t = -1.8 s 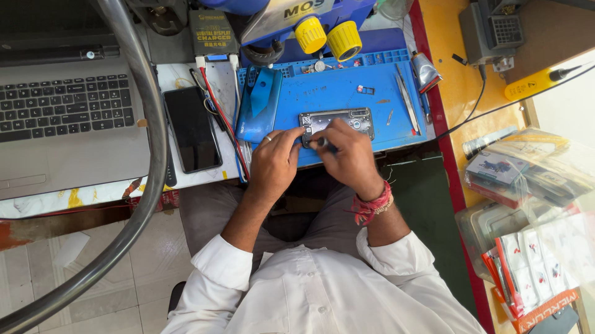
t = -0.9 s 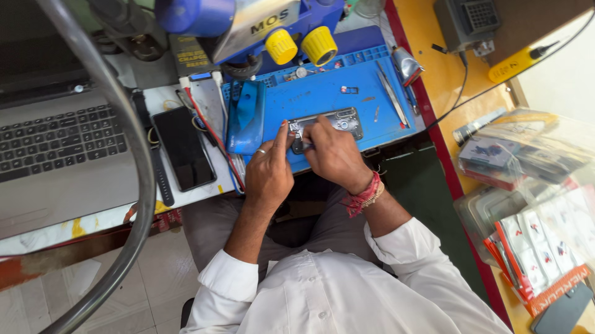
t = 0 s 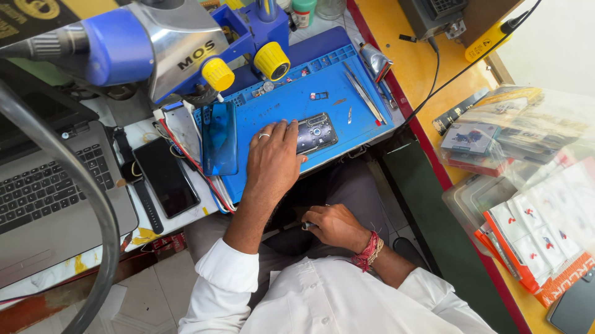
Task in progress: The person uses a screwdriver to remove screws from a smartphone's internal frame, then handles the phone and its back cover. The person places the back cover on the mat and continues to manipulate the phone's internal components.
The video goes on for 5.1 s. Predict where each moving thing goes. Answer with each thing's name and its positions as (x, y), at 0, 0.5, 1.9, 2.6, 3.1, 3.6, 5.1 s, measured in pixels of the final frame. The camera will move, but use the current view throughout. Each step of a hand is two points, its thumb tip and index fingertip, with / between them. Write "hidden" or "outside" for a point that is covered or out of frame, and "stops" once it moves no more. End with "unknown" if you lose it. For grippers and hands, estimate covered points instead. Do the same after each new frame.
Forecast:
smartphone with exposed internals: (302, 137) (304, 137) (314, 210) (265, 216) (265, 217) (269, 210) (243, 239)
small black screwdriver: (307, 225) (310, 218) (348, 189) (311, 247) (292, 253) (313, 229) (310, 135)
left hand: (306, 159)/(294, 120) (309, 146)/(292, 135) (294, 225)/(293, 201) (274, 217)/(272, 202) (276, 216)/(267, 196) (242, 212)/(257, 186) (205, 242)/(252, 196)
right hand: (308, 228)/(306, 221) (308, 220)/(308, 214) (329, 195)/(328, 191) (281, 238)/(288, 215) (270, 243)/(274, 216) (285, 225)/(293, 190) (278, 217)/(284, 205)

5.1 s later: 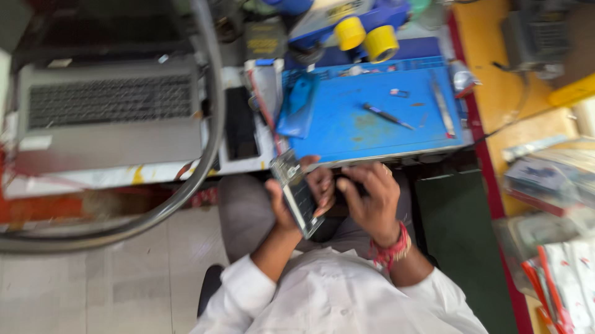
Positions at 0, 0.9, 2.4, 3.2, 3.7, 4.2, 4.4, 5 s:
smartphone with exposed internals: (297, 193) (278, 228) (321, 158) (317, 154) (318, 152) (320, 153) (319, 152) (340, 166)
blue phone back cover: (297, 104) (304, 103) (335, 135) (319, 150) (319, 149) (321, 151) (320, 150) (341, 165)
left hand: (265, 185)/(316, 158) (244, 215)/(285, 190) (299, 130)/(329, 120) (270, 150)/(319, 114) (309, 136)/(325, 113) (298, 128)/(326, 115) (309, 132)/(325, 112) (326, 151)/(320, 136)
right hand: (338, 181)/(348, 172) (282, 137)/(298, 100) (366, 166)/(367, 158) (330, 188)/(333, 164) (329, 196)/(332, 166) (339, 188)/(338, 171) (336, 194)/(339, 174) (357, 184)/(359, 179)

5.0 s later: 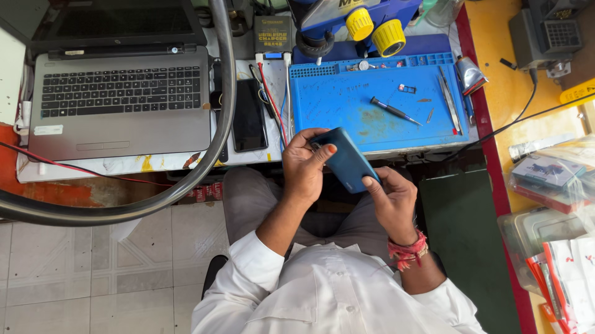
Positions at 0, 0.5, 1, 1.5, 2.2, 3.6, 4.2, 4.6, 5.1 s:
smartphone with exposed internals: (345, 161) (340, 166) (334, 150) (335, 138) (325, 122) (326, 121) (309, 123) (320, 125) (320, 123)
blue phone back cover: (346, 161) (340, 165) (334, 148) (335, 136) (325, 121) (326, 120) (309, 121) (322, 130) (314, 176)
small black screwdriver: (395, 111) (395, 111) (395, 111) (395, 111) (395, 111) (425, 83) (429, 92) stops
left hand: (331, 146)/(326, 131) (312, 137)/(313, 127) (324, 144)/(324, 140) (331, 136)/(328, 134) (311, 131)/(305, 126) (282, 224)/(269, 208) (286, 223)/(273, 209) (300, 211)/(294, 193) (325, 168)/(317, 153)
right hand: (362, 179)/(364, 174) (355, 180)/(362, 178) (344, 172)/(366, 135) (339, 169)/(363, 130) (345, 155)/(348, 129) (377, 113)/(394, 95) (315, 151)/(331, 122) (345, 163)/(348, 136) (448, 104)/(470, 97)

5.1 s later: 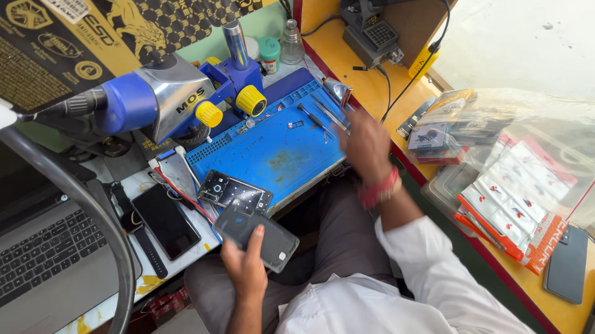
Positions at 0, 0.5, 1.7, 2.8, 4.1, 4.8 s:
blue phone back cover: (258, 238) (285, 162) (288, 158) stops
silver glue tube: (337, 92) (335, 87) (297, 232) (301, 251) (346, 96) (344, 95)
left hand: (261, 227)/(250, 216) (293, 158)/(255, 124) (299, 251)/(302, 243) (290, 248)/(273, 263) (264, 237)/(257, 234) (257, 238)/(247, 228)
right hand: (332, 126)/(344, 113) (347, 94)/(342, 94) (306, 249)/(306, 222) (314, 244)/(304, 240) (352, 97)/(361, 97) (293, 116)/(293, 116)

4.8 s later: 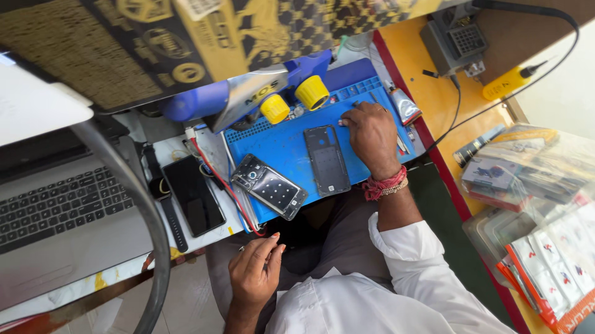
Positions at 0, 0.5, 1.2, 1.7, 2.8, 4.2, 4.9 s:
smartphone with exposed internals: (270, 186) (270, 186) (270, 186) (270, 186) (277, 191) (284, 233) (262, 218)
small SIM card tray: (343, 122) (343, 122) (343, 122) (343, 123) (303, 228) (305, 216) (295, 240)
left hand: (283, 244)/(275, 234) (279, 245)/(272, 235) (280, 242)/(274, 236) (277, 241)/(271, 235) (268, 187)/(243, 168) (282, 251)/(290, 214) (273, 242)/(252, 195)
right hand: (345, 120)/(345, 120) (346, 122)/(341, 123) (343, 131)/(338, 123) (345, 124)/(341, 117) (303, 230)/(304, 229) (304, 225)/(308, 225) (294, 245)/(293, 243)

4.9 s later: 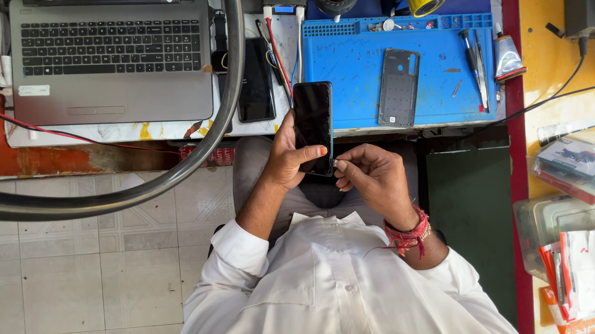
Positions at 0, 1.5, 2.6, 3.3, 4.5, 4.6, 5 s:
smartphone with exposed internals: (313, 128) (332, 118) (333, 90) (325, 88) stops
blue phone back cover: (399, 88) (399, 88) (399, 88) (397, 80) (389, 92) stops
small black screwdriver: (470, 56) (470, 56) (470, 56) (470, 56) (477, 55) (476, 52) (493, 53)
dark blue tweezers: (479, 68) (479, 68) (479, 68) (479, 68) (477, 76) (476, 80) (520, 89)
left hand: (323, 150)/(312, 101) (326, 133)/(320, 121) (340, 106)/(351, 97) (391, 131)/(402, 94) (414, 117)/(404, 83) stops
right hand: (341, 162)/(340, 161) (363, 152)/(369, 147) (459, 109)/(459, 103) (477, 88)/(484, 88) (481, 85)/(493, 86) (490, 87)/(495, 90) (536, 94)/(540, 95)

